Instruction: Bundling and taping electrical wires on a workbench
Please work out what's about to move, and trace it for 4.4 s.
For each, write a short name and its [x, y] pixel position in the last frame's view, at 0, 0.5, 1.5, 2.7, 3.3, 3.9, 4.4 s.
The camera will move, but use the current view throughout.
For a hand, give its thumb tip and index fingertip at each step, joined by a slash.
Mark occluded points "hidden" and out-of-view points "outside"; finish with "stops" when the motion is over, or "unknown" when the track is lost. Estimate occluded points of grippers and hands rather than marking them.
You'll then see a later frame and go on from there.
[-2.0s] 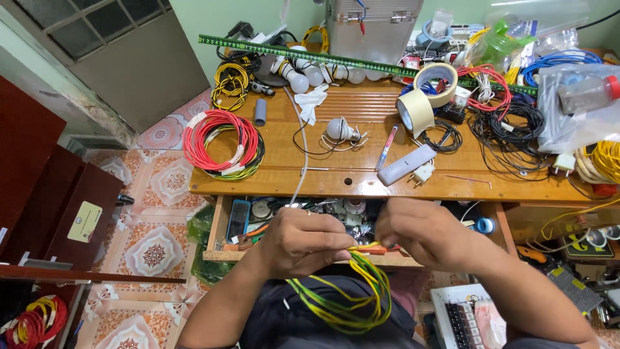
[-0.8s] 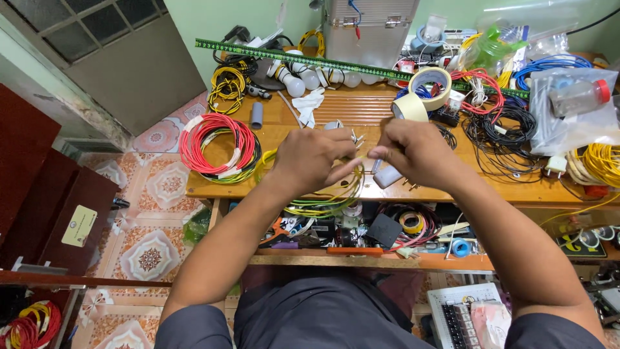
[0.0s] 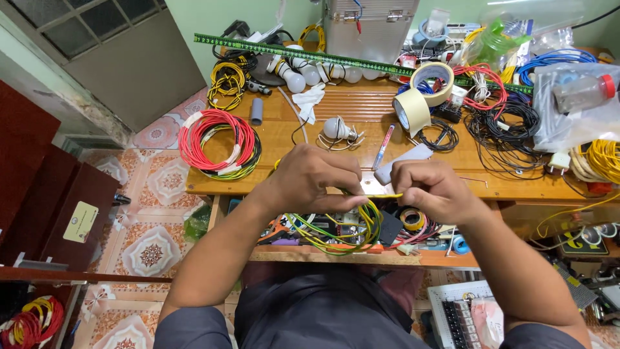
yellow-green wire coil: [331, 213] [335, 192] [370, 184] [368, 210] [373, 217] [385, 241] [375, 235]
left hand: [364, 196]/[348, 198] [377, 178]/[365, 173] [373, 181]/[373, 162] [370, 155]/[371, 161] [369, 171]/[387, 155] [363, 182]/[374, 187] [358, 168]/[371, 167]
right hand: [399, 197]/[399, 204] [383, 175]/[387, 176] [388, 180]/[394, 180] [401, 166]/[393, 145] [396, 168]/[390, 162] [388, 162]/[380, 160] [403, 129]/[379, 145]

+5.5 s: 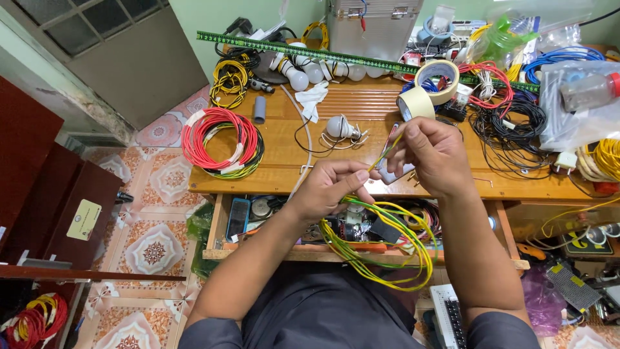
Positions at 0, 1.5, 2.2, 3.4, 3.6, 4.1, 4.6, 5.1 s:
yellow-green wire coil: [376, 241] [370, 215] [381, 221] [369, 234] [364, 206] [371, 182] [353, 202] [370, 209]
left hand: [368, 175]/[379, 173] [358, 205]/[362, 173] [370, 201]/[373, 175] [357, 228]/[369, 191] [366, 187]/[362, 177] [352, 179]/[340, 173] [367, 193]/[356, 198] [348, 226]/[376, 150]
right hand: [408, 126]/[394, 138] [413, 247]/[416, 243] [398, 236]/[385, 206] [409, 182]/[416, 171] [400, 200]/[407, 189] [416, 203]/[413, 190] [386, 172]/[363, 152] [382, 165]/[388, 156]

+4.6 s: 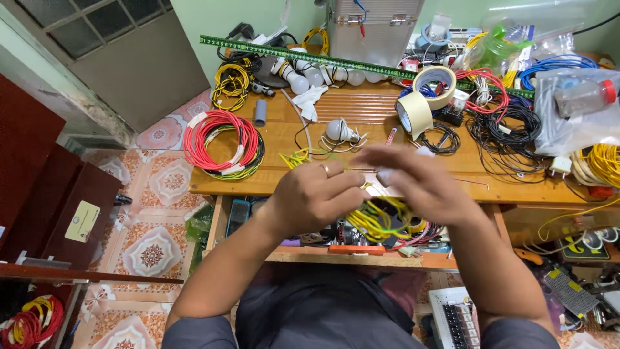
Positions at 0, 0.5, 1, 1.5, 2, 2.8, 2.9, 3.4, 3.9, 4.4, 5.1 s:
yellow-green wire coil: [354, 202] [370, 209] [345, 189] [335, 184] [314, 193] [300, 181] [302, 182] [300, 182] [321, 184] [325, 181] [355, 169]
left hand: [368, 193]/[357, 198] [349, 225]/[376, 150] [364, 168]/[365, 161] [367, 162]/[389, 156] [356, 176]/[372, 167] [365, 182]/[366, 174] [365, 188]/[378, 180] [369, 194]/[382, 191] [376, 173]/[383, 166] [374, 157]/[376, 156] [360, 150]/[360, 136]
right hand: [386, 173]/[363, 154] [382, 166]/[387, 157] [399, 184]/[396, 169] [410, 185]/[406, 174] [408, 175]/[405, 164] [428, 182]/[422, 191] [435, 193]/[417, 188] [434, 211]/[420, 209] [452, 193]/[438, 180] [402, 163]/[391, 165] [427, 144]/[426, 143]

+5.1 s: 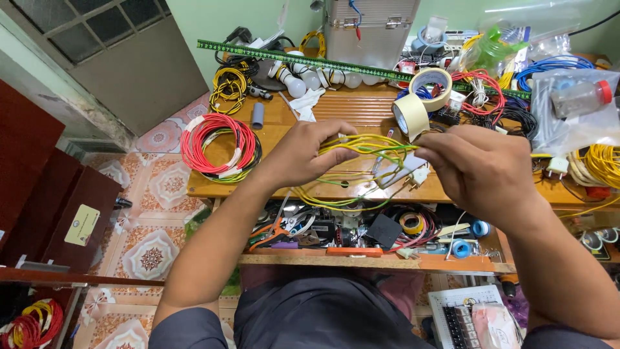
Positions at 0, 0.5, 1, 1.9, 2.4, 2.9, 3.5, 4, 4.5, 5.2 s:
yellow-green wire coil: [351, 173] [352, 147] [349, 173] [337, 236] [332, 217] [313, 198] [335, 219] [320, 201] [322, 215] [310, 204]
left hand: [355, 153]/[356, 139] [329, 126]/[336, 91] [363, 174]/[378, 175] [321, 223]/[369, 171] [358, 181]/[346, 193] [361, 179]/[343, 181] [361, 174]/[363, 181] [354, 184]/[358, 179] [364, 194]/[378, 185] [347, 172]/[339, 171]
right hand: [421, 147]/[421, 146] [417, 160]/[417, 151] [387, 160]/[360, 149] [415, 163]/[409, 150] [420, 162]/[410, 151] [393, 179]/[382, 176] [384, 160]/[378, 154] [386, 196]/[358, 189] [406, 176]/[383, 176] [415, 171]/[408, 177]

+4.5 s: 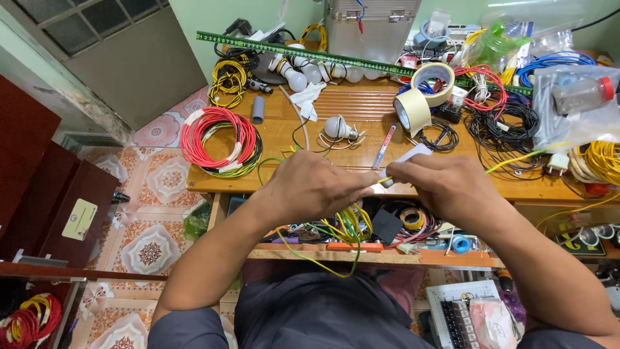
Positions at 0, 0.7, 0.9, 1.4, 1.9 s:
yellow-green wire coil: [325, 211] [312, 200] [312, 200] [343, 142] [108, 71]
left hand: [368, 190]/[382, 182] [351, 168]/[343, 167] [340, 161]/[344, 158] [316, 117]/[324, 91] [12, 79]/[18, 88]
right hand: [409, 172]/[387, 173] [418, 168]/[412, 174] [417, 171]/[407, 163] [445, 203]/[419, 194] [479, 192]/[451, 171]

